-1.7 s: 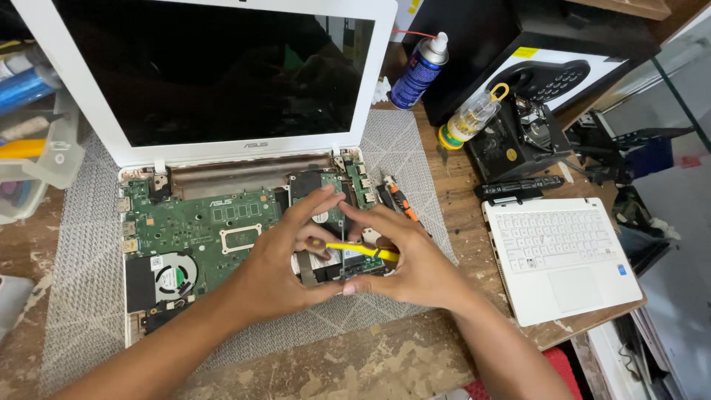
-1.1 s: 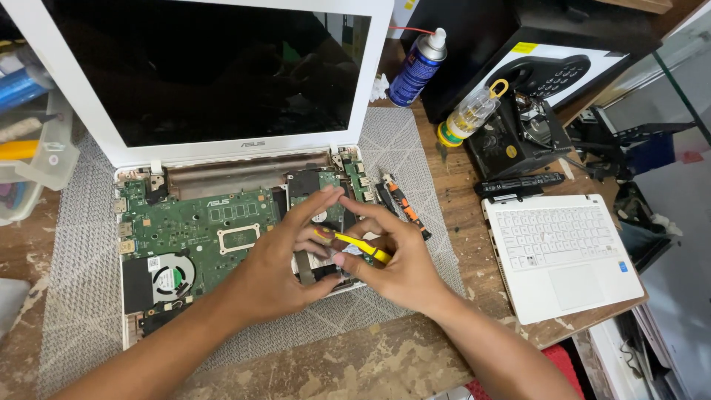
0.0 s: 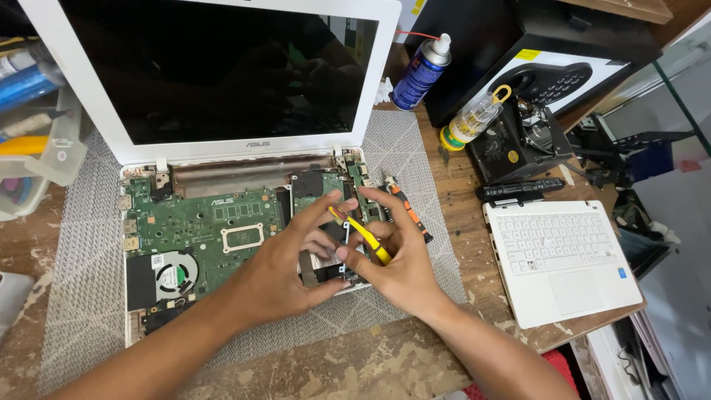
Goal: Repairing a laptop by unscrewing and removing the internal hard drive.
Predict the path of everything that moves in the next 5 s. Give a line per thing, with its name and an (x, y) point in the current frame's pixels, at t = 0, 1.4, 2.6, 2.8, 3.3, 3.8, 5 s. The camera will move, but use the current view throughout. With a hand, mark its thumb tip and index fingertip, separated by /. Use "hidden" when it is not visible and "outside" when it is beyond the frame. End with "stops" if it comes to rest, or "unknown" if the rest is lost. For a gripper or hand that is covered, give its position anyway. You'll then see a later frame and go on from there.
yellow-handled toothbrush: (364, 233) (389, 224) (384, 235) (381, 226) (381, 239) (378, 257) (378, 262)
thin metal drive bracket: (344, 242) (342, 252) (341, 256) (340, 254) (340, 249) (332, 238) (330, 235)
left hand: (345, 291)/(333, 191) (349, 304)/(318, 167) (345, 304)/(330, 179) (344, 299)/(329, 178) (346, 296)/(322, 168) (343, 282)/(306, 163) (340, 282)/(296, 159)
right hand: (339, 254)/(356, 193) (385, 224)/(383, 226) (376, 237)/(375, 237) (378, 230)/(375, 227) (375, 244)/(376, 242) (375, 257)/(374, 258) (375, 263)/(382, 273)

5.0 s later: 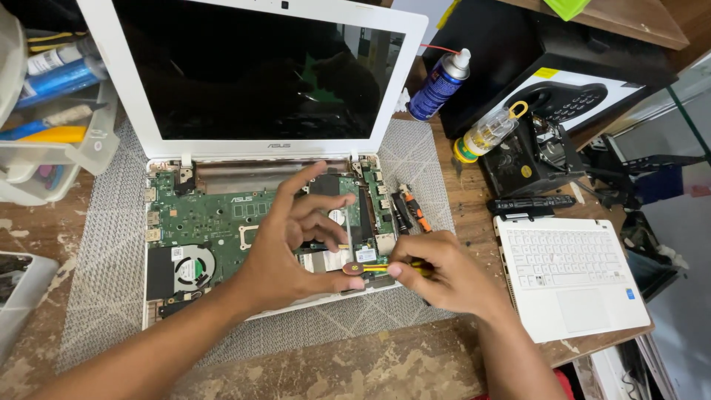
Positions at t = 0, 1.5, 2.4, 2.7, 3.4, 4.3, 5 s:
yellow-handled toothbrush: (393, 268) (363, 278) (380, 230) (380, 227) (401, 224) (389, 261) (388, 247)
thin metal drive bracket: (350, 239) (346, 237) (342, 247) (348, 249) (356, 253) stops
left hand: (356, 285)/(320, 163) (344, 286)/(329, 167) (338, 288)/(333, 168) (351, 295)/(337, 171) (360, 295)/(340, 172) (360, 298)/(343, 177) (358, 297)/(338, 174)
right hand: (390, 268)/(396, 279) (371, 281)/(394, 295) (382, 237)/(403, 259) (383, 236)/(402, 255) (404, 227)/(401, 229) (388, 261)/(392, 265) (391, 249)/(400, 256)

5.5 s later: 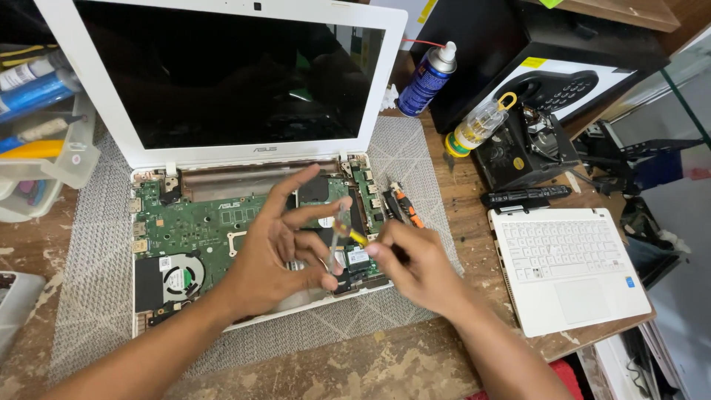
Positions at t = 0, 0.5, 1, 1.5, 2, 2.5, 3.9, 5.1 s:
yellow-handled toothbrush: (362, 240) (353, 278) (358, 238) (366, 226) (355, 248) (360, 277) (382, 249) (380, 242)
thin metal drive bracket: (334, 242) (330, 237) (328, 254) (331, 247) (334, 249) (342, 250) (349, 271) (346, 254)
left hand: (340, 282)/(315, 169) (338, 274)/(308, 165) (332, 297)/(313, 168) (329, 288)/(322, 170) (332, 287)/(320, 174) (343, 294)/(330, 179) (351, 321)/(353, 197) (349, 299)/(337, 189)
right hand: (371, 247)/(382, 263) (355, 283)/(375, 296) (361, 248)/(380, 267) (370, 234)/(385, 254) (363, 255)/(377, 273) (366, 278)/(388, 290) (377, 255)/(398, 265) (384, 245)/(395, 255)

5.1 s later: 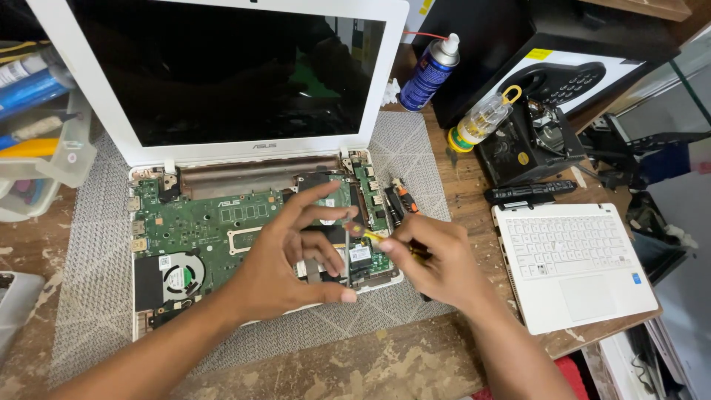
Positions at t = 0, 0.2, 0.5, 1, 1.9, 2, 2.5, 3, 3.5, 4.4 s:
yellow-handled toothbrush: (382, 240) (403, 230) (401, 229) (400, 238) (410, 246) (411, 246) (410, 249) (411, 236) (426, 235) (414, 270)
thin metal drive bracket: (347, 253) (347, 243) (351, 245) (350, 259) (359, 276) (359, 277) (360, 284) (356, 269) (305, 199) (320, 213)
left hand: (350, 299)/(337, 186) (349, 294)/(340, 188) (352, 298)/(345, 194) (340, 301)/(348, 196) (342, 319)/(360, 211) (341, 318)/(363, 212) (343, 306)/(363, 220) (341, 289)/(354, 205) (288, 214)/(301, 164) (293, 217)/(317, 185)
right hand: (386, 243)/(397, 253) (384, 241)/(386, 235) (366, 252)/(375, 238) (369, 243)/(366, 220) (385, 255)/(374, 236) (385, 256)/(377, 238) (383, 260)/(374, 239) (382, 264)/(373, 234) (408, 209)/(403, 212) (401, 224)/(392, 186)

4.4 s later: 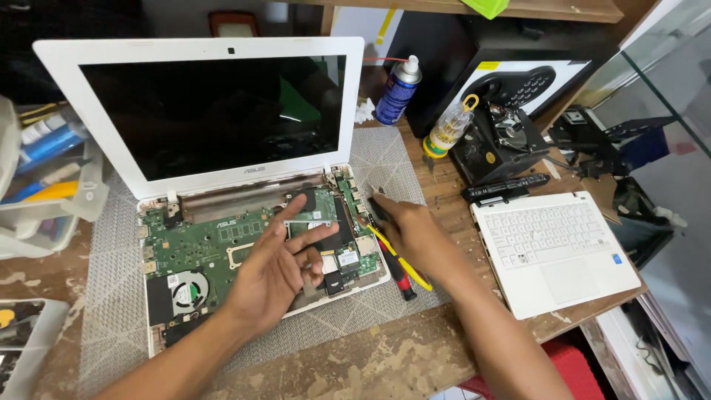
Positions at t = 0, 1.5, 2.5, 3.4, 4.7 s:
thin metal drive bracket: (307, 221) (304, 222) (314, 230) (319, 226) (318, 251)
small black brush: (379, 210) (328, 247) (302, 261) (378, 223) (397, 223)
left hand: (283, 227)/(303, 198) (280, 224)/(303, 192) (300, 233)/(314, 201) (299, 233)/(313, 204) (321, 260)/(335, 232)
right hand: (383, 226)/(372, 193) (344, 246)/(352, 245) (314, 252)/(321, 260) (378, 226)/(384, 226) (392, 230)/(389, 216)

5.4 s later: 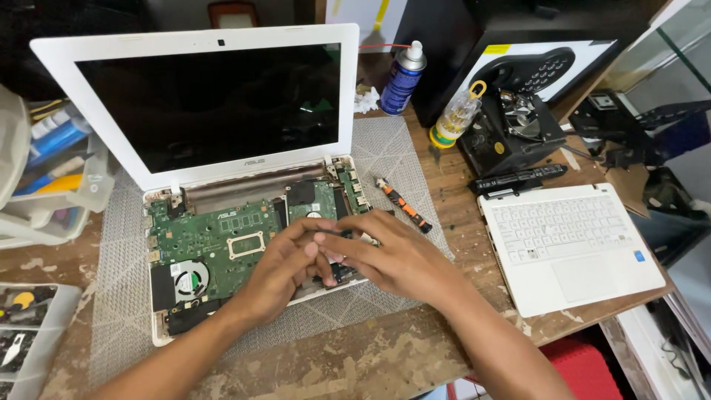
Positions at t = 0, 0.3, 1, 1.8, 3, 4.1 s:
thin metal drive bracket: hidden hidden (338, 250) (346, 261) (358, 225) (344, 247)
laptop hard drive: (312, 207) (312, 207) (312, 207) (312, 207) (319, 223) (313, 243)
left hand: (320, 248)/(336, 230) (323, 250)/(341, 241) (336, 265)/(345, 263) (332, 267)/(334, 278) (333, 269)/(295, 185) (334, 280)/(339, 227)
right hand: (347, 258)/(324, 240) (345, 262)/(322, 245) (338, 278)/(338, 217) (360, 258)/(359, 260) (369, 235)/(363, 236) (351, 266)/(348, 266)

